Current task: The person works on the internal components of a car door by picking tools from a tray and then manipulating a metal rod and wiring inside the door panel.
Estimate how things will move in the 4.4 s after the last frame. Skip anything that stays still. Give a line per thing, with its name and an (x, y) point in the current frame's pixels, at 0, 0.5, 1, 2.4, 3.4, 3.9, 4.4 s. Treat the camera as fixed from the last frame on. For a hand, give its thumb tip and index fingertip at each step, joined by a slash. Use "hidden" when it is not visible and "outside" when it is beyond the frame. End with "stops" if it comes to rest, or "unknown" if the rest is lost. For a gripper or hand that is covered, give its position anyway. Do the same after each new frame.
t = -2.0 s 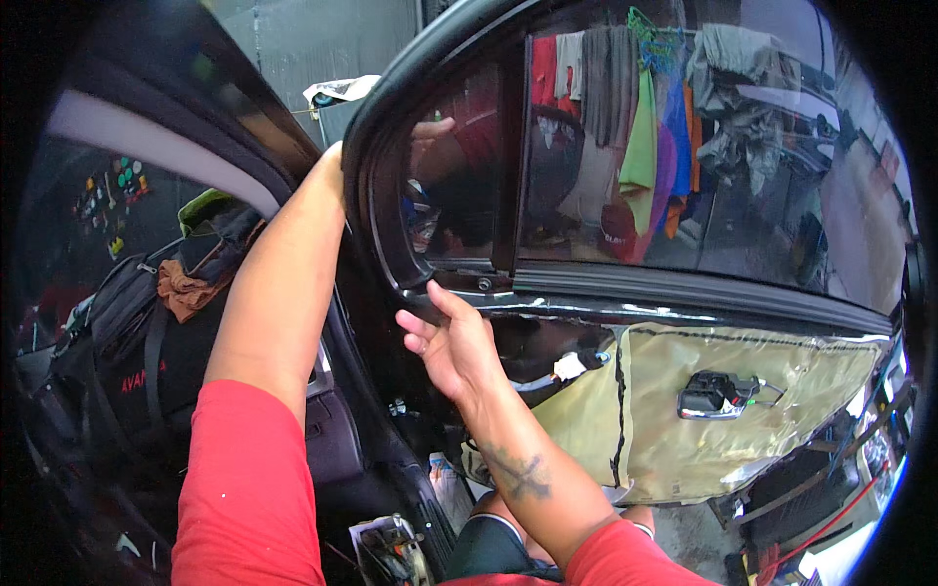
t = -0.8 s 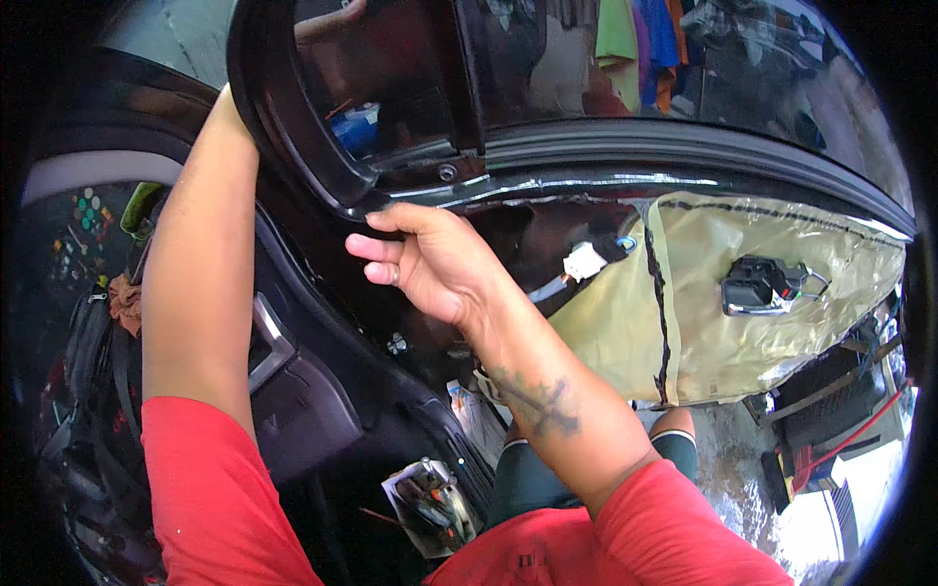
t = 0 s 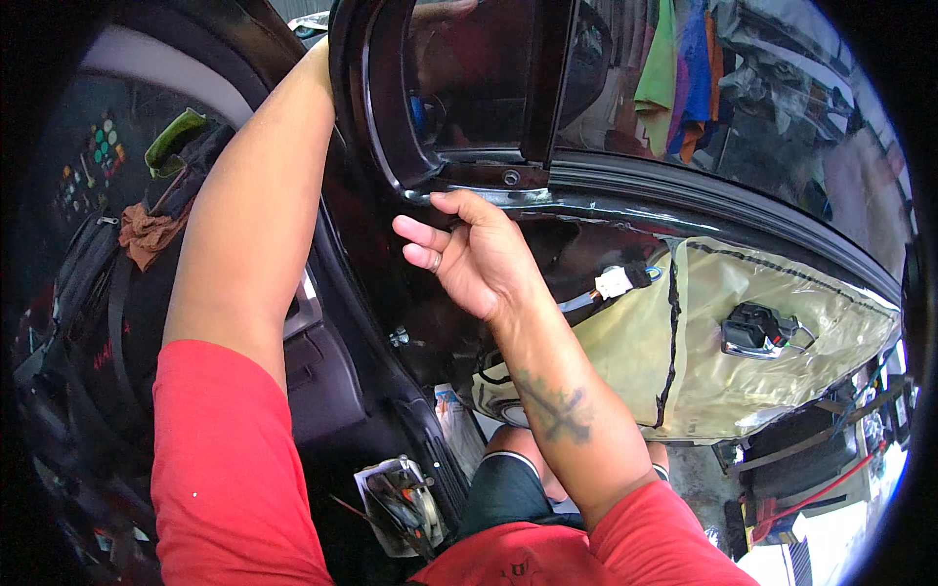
rusty long metal tool: hidden hidden hidden (417, 490) (436, 484) (443, 480) (443, 479)
orange hacksaw blade: (349, 507) (349, 507) hidden hidden (348, 492) (339, 494) (343, 485)
left hand: outside/(480, 4) outside outside (376, 493)/(377, 486) (381, 534)/(388, 529) (371, 533)/(380, 529) (371, 523)/(381, 521)
right hand: (440, 193)/(432, 189) (440, 185)/(432, 188) (486, 401)/(512, 303) (536, 462)/(533, 448) (462, 490)/(448, 488) (474, 481)/(461, 483) (481, 470)/(462, 452)

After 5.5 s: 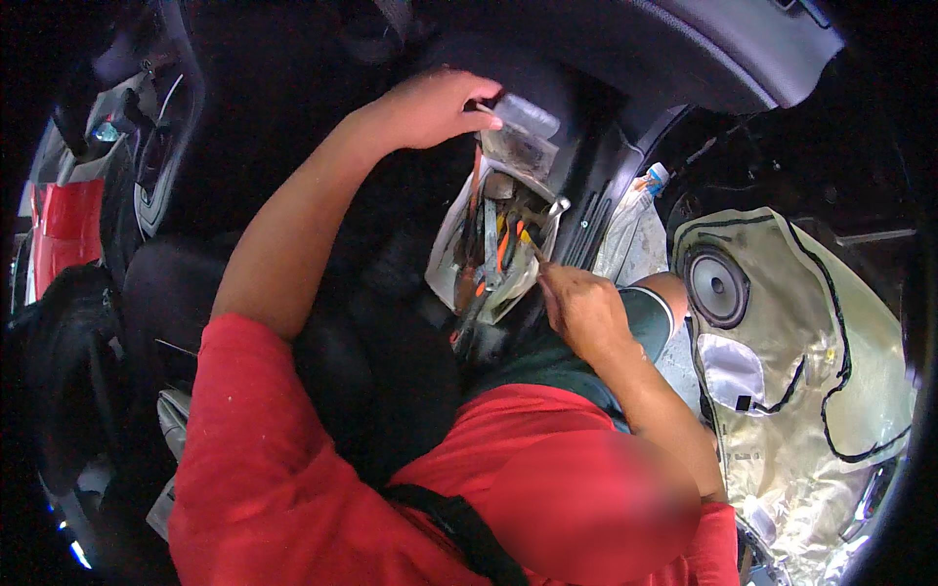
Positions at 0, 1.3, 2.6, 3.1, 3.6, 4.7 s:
rusty long metal tool: (539, 259) (585, 258) (577, 254) (576, 257) (577, 255) (561, 261)
orange hacksaw blade: (478, 146) (437, 101) (493, 101) (426, 109) (458, 211) (458, 211)
square metal scraper plate: (519, 151) (459, 138) (475, 163) (473, 155) stops
small translucent gray scraper: (526, 116) (460, 90) (484, 140) (414, 124) hidden hidden
bunch of orange and black hand tools: (484, 281) (484, 281) (484, 281) (484, 281) (506, 277) (448, 222)
steel ruler: (491, 234) (491, 234) (491, 234) (491, 234) (491, 234) (523, 192)
left hand: (496, 125)/(492, 107) (444, 112)/(442, 109) (457, 141)/(469, 138) (400, 104)/(419, 99) (509, 224)/(509, 190) (457, 217)/(473, 186)
right hand: (548, 282)/(550, 277) (614, 282)/(624, 282) (604, 275)/(615, 274) (602, 276)/(615, 275) (601, 276)/(613, 274) (584, 287)/(584, 267)

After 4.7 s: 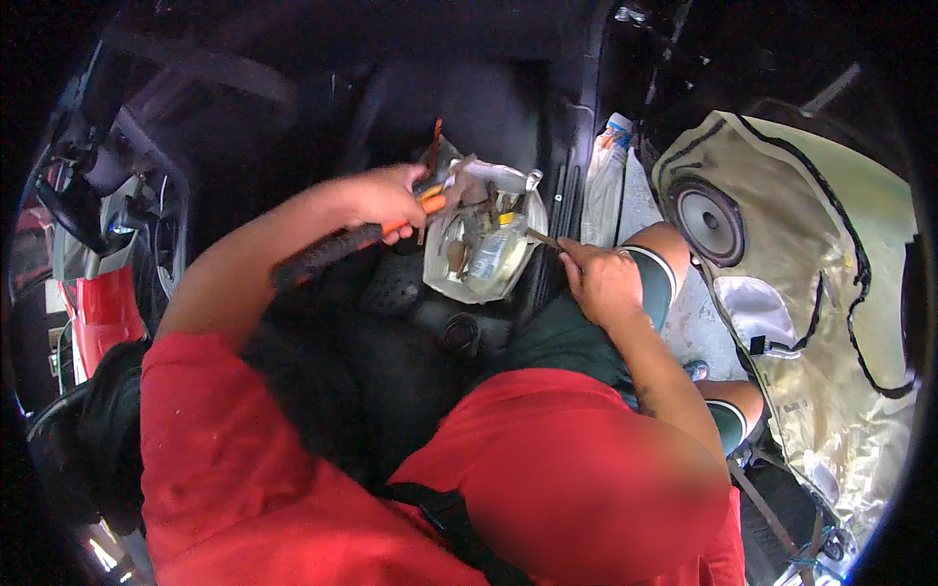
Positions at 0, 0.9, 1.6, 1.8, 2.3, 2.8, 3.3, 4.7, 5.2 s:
rusty long metal tool: (545, 240) (559, 243) (565, 246) (556, 241) (557, 242) (547, 235) (532, 209) (508, 266) (509, 263)
steel ruler: (434, 188) (433, 123) (498, 137) stops
clear-handled screwdriver: hidden hidden (438, 184) (405, 171) hidden hidden hidden hidden hidden
tape roll in plastic wrapper: (497, 252) (497, 252) (497, 252) (497, 252) (479, 256) (498, 245) (448, 206) (407, 172) (407, 172)
left hand: (422, 225)/(436, 193) (458, 170)/(466, 155) (423, 168)/(436, 163) (382, 149)/(398, 147) (503, 270)/(513, 225) (500, 276)/(510, 231) (459, 199)/(472, 181) (503, 218)/(500, 212) (461, 246)/(464, 224)
right hand: (568, 260)/(565, 240) (575, 258)/(578, 243) (575, 258)/(577, 242) (574, 259)/(575, 244) (574, 258)/(575, 241) (575, 255)/(580, 240) (555, 210)/(562, 210) (501, 318)/(526, 303) (505, 329)/(508, 296)

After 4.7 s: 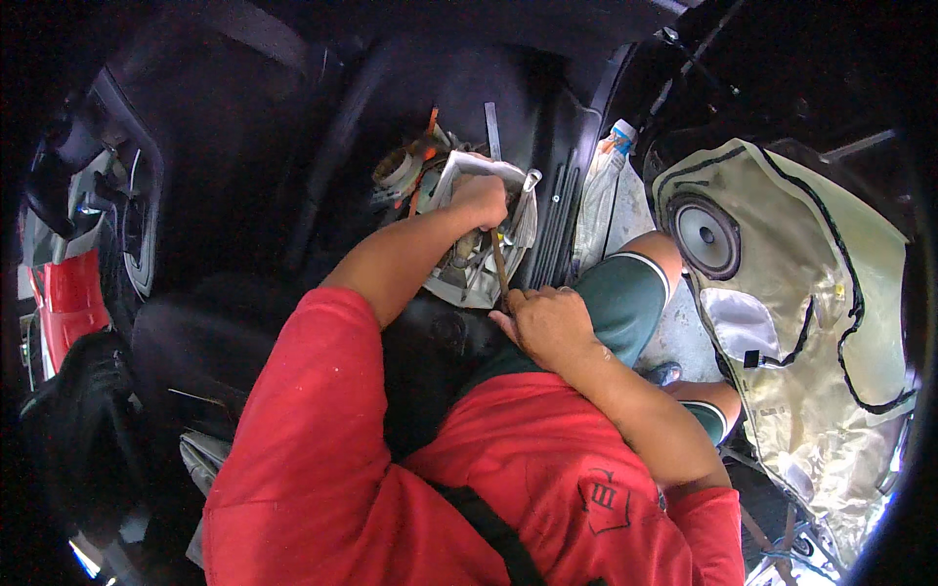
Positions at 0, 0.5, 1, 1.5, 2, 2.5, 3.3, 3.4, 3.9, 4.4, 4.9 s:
T-handle socket wrench: hidden (452, 264) (481, 276) (564, 265) (647, 241) (642, 251) (642, 238) (630, 228) (717, 279) (739, 289) (759, 294)
small metal bolt: hidden hidden hidden hidden hidden hidden hidden hidden (698, 193) (756, 217) (781, 224)
left hand: (491, 215)/(486, 209) (453, 245)/(458, 221) (500, 270)/(517, 223) (560, 283)/(578, 259) (551, 182)/(550, 174) (500, 211)/(489, 189) (497, 211)/(498, 204) (497, 210)/(495, 205) (691, 201)/(693, 193) (751, 215)/(757, 205) (768, 219)/(773, 209)
right hand: (493, 322)/(518, 306) (498, 333)/(501, 298) (462, 327)/(453, 298) (549, 251)/(537, 235) (630, 238)/(622, 231) (628, 244)/(620, 237) (615, 250)/(613, 242) (612, 254)/(609, 244) (670, 335)/(731, 282) (707, 355)/(751, 303) (731, 361)/(777, 308)

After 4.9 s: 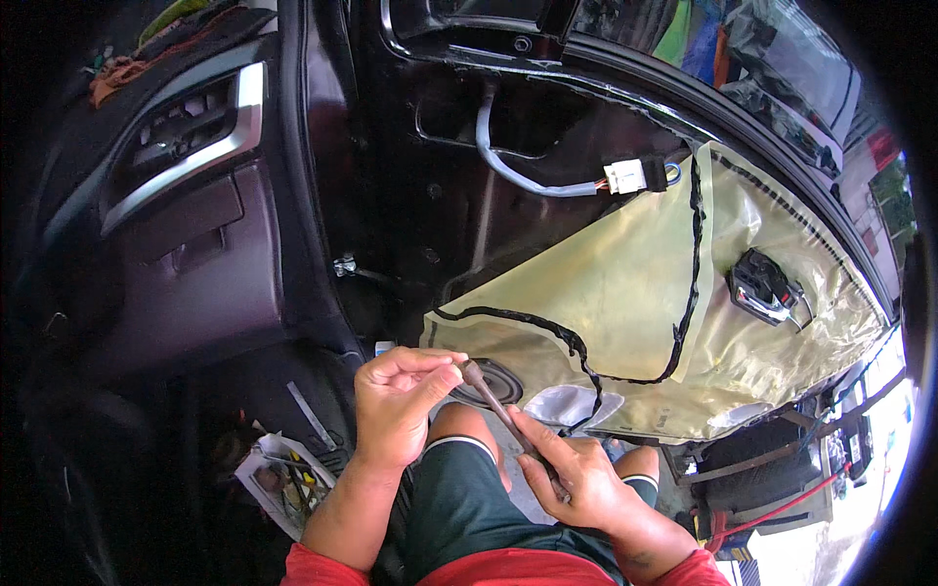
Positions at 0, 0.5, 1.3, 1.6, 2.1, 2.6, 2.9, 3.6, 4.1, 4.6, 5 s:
T-handle socket wrench: (500, 410) (503, 399) (505, 293) (514, 219) (519, 188) (527, 173) (529, 169) (516, 167) (511, 156) stops
left hand: (444, 372)/(446, 360) (442, 357)/(455, 340) (538, 184)/(540, 156) (530, 135)/(533, 113) (527, 142)/(527, 129) (531, 139)/(527, 121) (514, 121)/(510, 109) (441, 215)/(463, 237) (494, 165)/(492, 152) (501, 210)/(554, 167) (533, 186)/(522, 176)
right hand: (526, 464)/(518, 407) (532, 453)/(524, 397) (467, 398)/(513, 253) (482, 303)/(509, 189) (498, 235)/(504, 167) (519, 199)/(517, 148) (526, 194)/(518, 150) (508, 186)/(517, 154) (485, 207)/(500, 188) (558, 229)/(565, 202) (545, 234)/(557, 217)

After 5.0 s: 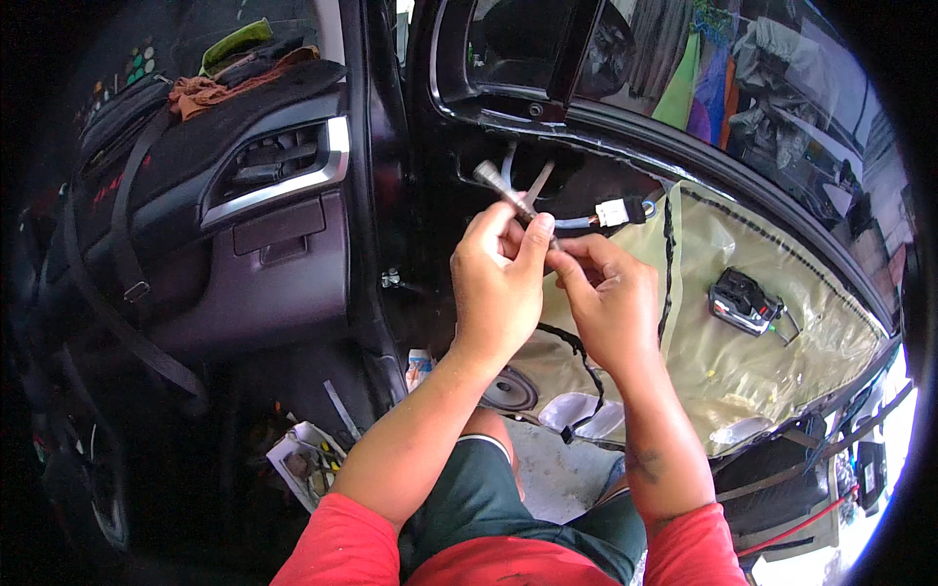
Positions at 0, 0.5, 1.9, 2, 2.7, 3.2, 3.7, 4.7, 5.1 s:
T-handle socket wrench: (528, 198) (543, 212) (568, 207) (564, 222) (548, 214) (549, 209) (535, 200) (519, 210) (531, 219)
left hand: (544, 223)/(537, 215) (528, 237)/(537, 208) (559, 198)/(576, 163) (550, 201)/(575, 168) (568, 192)/(566, 167) (563, 191)/(556, 160) (559, 187)/(554, 164) (544, 190)/(505, 164) (492, 258)/(478, 247)
right hand: (551, 258)/(562, 246) (621, 231)/(628, 184) (548, 221)/(555, 266) (552, 249)/(571, 248) (568, 250)/(562, 206) (542, 245)/(563, 233) (516, 206)/(543, 242) (551, 202)/(522, 192) (555, 214)/(547, 191)

